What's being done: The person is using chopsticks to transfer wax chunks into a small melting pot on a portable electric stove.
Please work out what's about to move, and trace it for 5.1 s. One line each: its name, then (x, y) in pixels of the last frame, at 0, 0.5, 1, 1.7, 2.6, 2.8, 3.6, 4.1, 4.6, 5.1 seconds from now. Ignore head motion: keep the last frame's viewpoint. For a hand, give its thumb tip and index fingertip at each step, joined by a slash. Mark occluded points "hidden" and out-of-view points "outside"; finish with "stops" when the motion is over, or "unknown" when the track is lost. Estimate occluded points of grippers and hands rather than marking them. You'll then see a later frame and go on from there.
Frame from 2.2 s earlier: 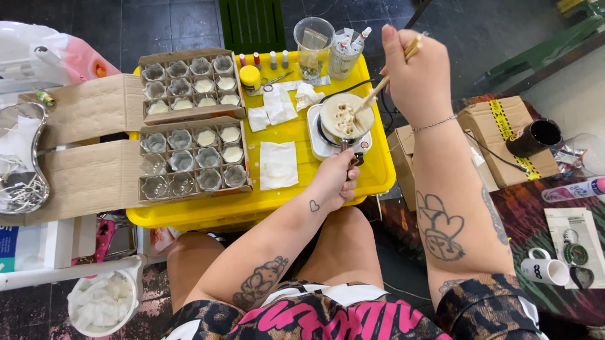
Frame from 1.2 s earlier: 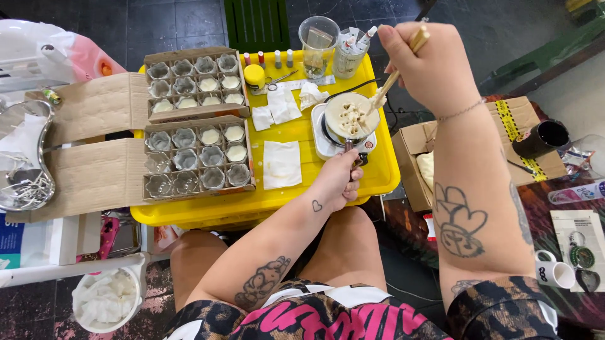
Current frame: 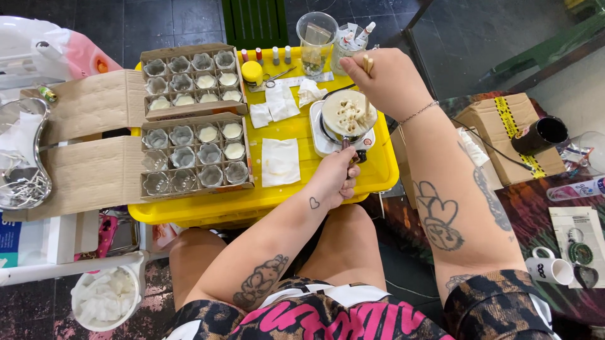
wooden chopstick: (367, 90) (364, 82) (381, 74) (369, 87) (375, 83) (388, 65) (341, 91) (367, 95) (374, 91) (390, 72)
wooden chopstick: (370, 91) (367, 83) (383, 75) (371, 88) (377, 85) (391, 68) (344, 93) (369, 98) (377, 94) (393, 74)
right hand: (341, 63)/(358, 79) (334, 57)/(352, 72) (353, 37)/(364, 55) (345, 53)/(361, 70) (356, 42)/(371, 66) (378, 25)/(382, 58) (320, 68)/(334, 86) (358, 71)/(361, 92) (374, 60)/(376, 88) (386, 34)/(388, 69)

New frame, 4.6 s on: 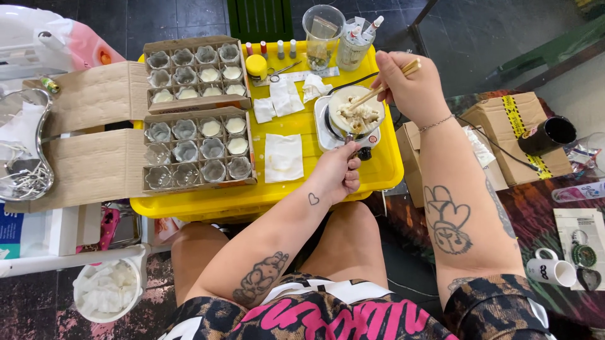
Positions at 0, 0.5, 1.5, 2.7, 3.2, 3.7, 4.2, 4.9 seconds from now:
wooden chopstick: (380, 87) (398, 67) (390, 88) (382, 92) (388, 90) (352, 80) (338, 87) (337, 91)
wooden chopstick: (383, 90) (401, 70) (392, 91) (388, 93) (389, 96) (414, 89) (449, 87) (420, 113)
left hand: (354, 144)/(358, 149) (352, 144)/(357, 150) (353, 144)/(358, 150) (368, 90)/(375, 64) (394, 93)/(400, 77) (350, 76)/(348, 68) (328, 81)/(318, 72) (327, 84)/(316, 76)
right hand: (381, 55)/(383, 84) (395, 28)/(396, 64) (392, 55)/(386, 86) (369, 84)/(378, 77) (371, 97)/(374, 86) (419, 63)/(413, 84) (488, 64)/(456, 82) (442, 103)/(421, 118)

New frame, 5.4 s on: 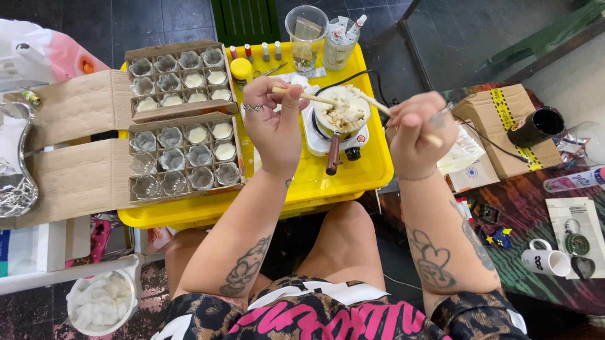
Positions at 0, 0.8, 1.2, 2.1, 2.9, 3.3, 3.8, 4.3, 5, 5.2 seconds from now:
wooden chopstick: (307, 97) (305, 87) (297, 94) (309, 101) (302, 96) (309, 97) (299, 97) (312, 97) (322, 96) (315, 95)
wooden chopstick: (397, 115) (357, 139) (390, 123) (383, 127) (399, 120) (380, 121) (399, 120) (391, 114) (389, 113) (399, 118)
left hand: (298, 90)/(282, 85) (295, 72)/(284, 69) (280, 79)/(272, 70) (285, 87)/(278, 77) (275, 83)/(270, 81) (288, 88)/(282, 84) (272, 87)/(266, 83) (303, 90)/(296, 78) (312, 89)/(302, 80) (303, 86)/(294, 80)
right hand: (408, 114)/(398, 123) (334, 164)/(351, 154) (402, 126)/(396, 128) (385, 126)/(384, 134) (418, 116)/(404, 126) (367, 123)/(379, 126) (409, 124)/(403, 123) (406, 107)/(396, 113) (403, 100)/(395, 119) (410, 112)/(406, 126)

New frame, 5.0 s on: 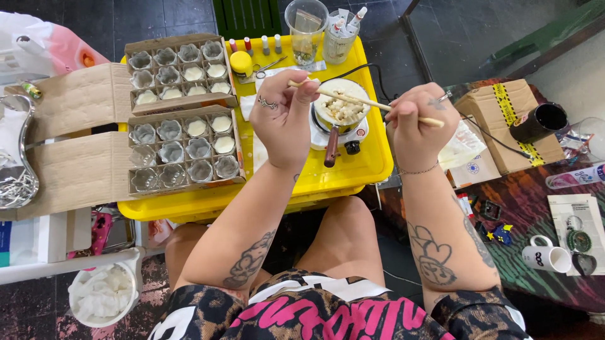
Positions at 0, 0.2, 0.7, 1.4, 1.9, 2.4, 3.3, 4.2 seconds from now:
wooden chopstick: (321, 92) (314, 90) (325, 93) (347, 91) (377, 70) (368, 78) (356, 107) (360, 100)
wooden chopstick: (389, 109) (399, 114) (396, 103) (365, 94) (380, 72) (371, 80) (359, 110) (363, 103)
left hand: (311, 85)/(301, 75) (303, 82)/(293, 75) (311, 84)/(301, 77) (358, 88)/(349, 61) (329, 124)/(336, 149) (344, 145)/(342, 151) stops
right hand: (404, 96)/(396, 115) (411, 108)/(406, 122) (397, 86)/(400, 99) (344, 87)/(351, 83) (364, 39)/(373, 49) (357, 37)/(371, 69) (339, 86)/(359, 103) (346, 78)/(354, 98)

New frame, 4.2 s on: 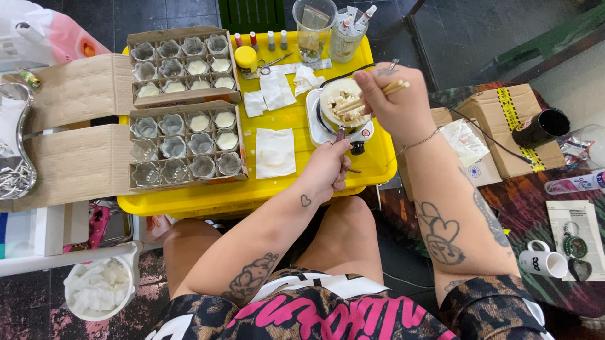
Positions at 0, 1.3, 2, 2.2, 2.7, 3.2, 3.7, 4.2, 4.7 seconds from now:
wooden chopstick: (369, 97) (390, 79) (369, 85) (373, 85) (379, 78) (379, 78) (383, 74) (384, 55) (361, 64)
wooden chopstick: (372, 101) (393, 82) (373, 87) (376, 87) (381, 80) (381, 80) (385, 76) (388, 58) (364, 67)
right hand: (356, 74)/(362, 96) (385, 41)/(388, 76) (353, 61)/(356, 80) (358, 60)/(363, 80) (370, 44)/(375, 76) (370, 42)/(375, 72) (373, 33)/(380, 69) (385, 9)/(382, 49) (351, 24)/(350, 53)

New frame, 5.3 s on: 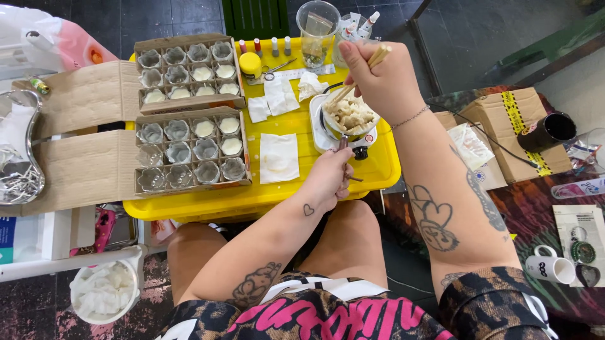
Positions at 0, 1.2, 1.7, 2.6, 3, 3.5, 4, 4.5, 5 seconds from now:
wooden chopstick: (356, 78) (365, 74) (360, 87) (381, 69) (371, 70) (361, 85) (387, 73) (374, 80) (372, 77)
wooden chopstick: (359, 81) (368, 76) (363, 89) (383, 72) (374, 73) (364, 88) (390, 76) (377, 83) (375, 81)
right hand: (341, 48)/(338, 67) (357, 37)/(361, 70) (345, 60)/(348, 83) (376, 30)/(373, 63) (364, 30)/(364, 60) (345, 59)/(352, 82) (377, 43)/(379, 70) (367, 51)/(370, 78) (367, 48)/(370, 78)

